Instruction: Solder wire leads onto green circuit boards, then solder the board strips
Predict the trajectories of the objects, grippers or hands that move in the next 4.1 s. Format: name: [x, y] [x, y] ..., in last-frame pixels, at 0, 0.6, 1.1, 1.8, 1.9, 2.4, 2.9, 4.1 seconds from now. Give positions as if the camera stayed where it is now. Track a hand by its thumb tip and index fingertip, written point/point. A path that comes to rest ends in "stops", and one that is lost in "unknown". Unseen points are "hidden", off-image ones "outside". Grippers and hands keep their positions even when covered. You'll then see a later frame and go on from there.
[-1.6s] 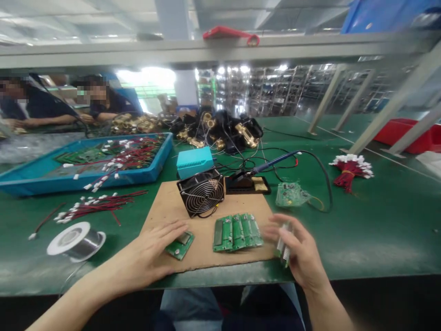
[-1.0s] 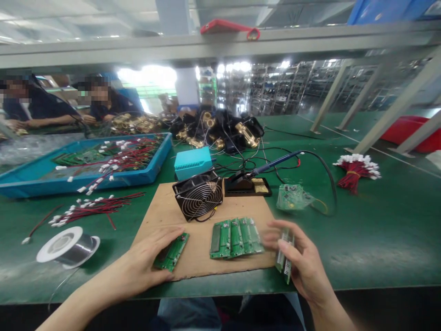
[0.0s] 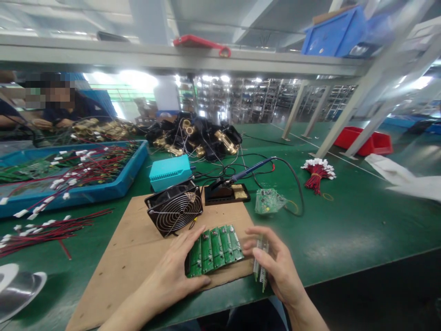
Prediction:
green circuit board with LCD: hidden [257, 296] [238, 286] [173, 259] [170, 259] [160, 269] [174, 262] [201, 258]
green circuit board with LCD: [263, 262] [275, 315] [263, 318] [274, 285] [275, 283] [279, 270] hidden hidden
left hand: [199, 271]/[202, 226] [242, 295]/[260, 252] [239, 314]/[238, 248] [158, 271]/[174, 259] [156, 273]/[172, 263] [159, 282]/[156, 258] [176, 273]/[175, 232] [207, 265]/[219, 225]
right hand: [252, 246]/[249, 231] [263, 296]/[242, 232] [237, 300]/[238, 259] [263, 238]/[266, 238] [264, 244]/[264, 243] [277, 281]/[269, 258] [279, 294]/[285, 252] [283, 272]/[285, 246]

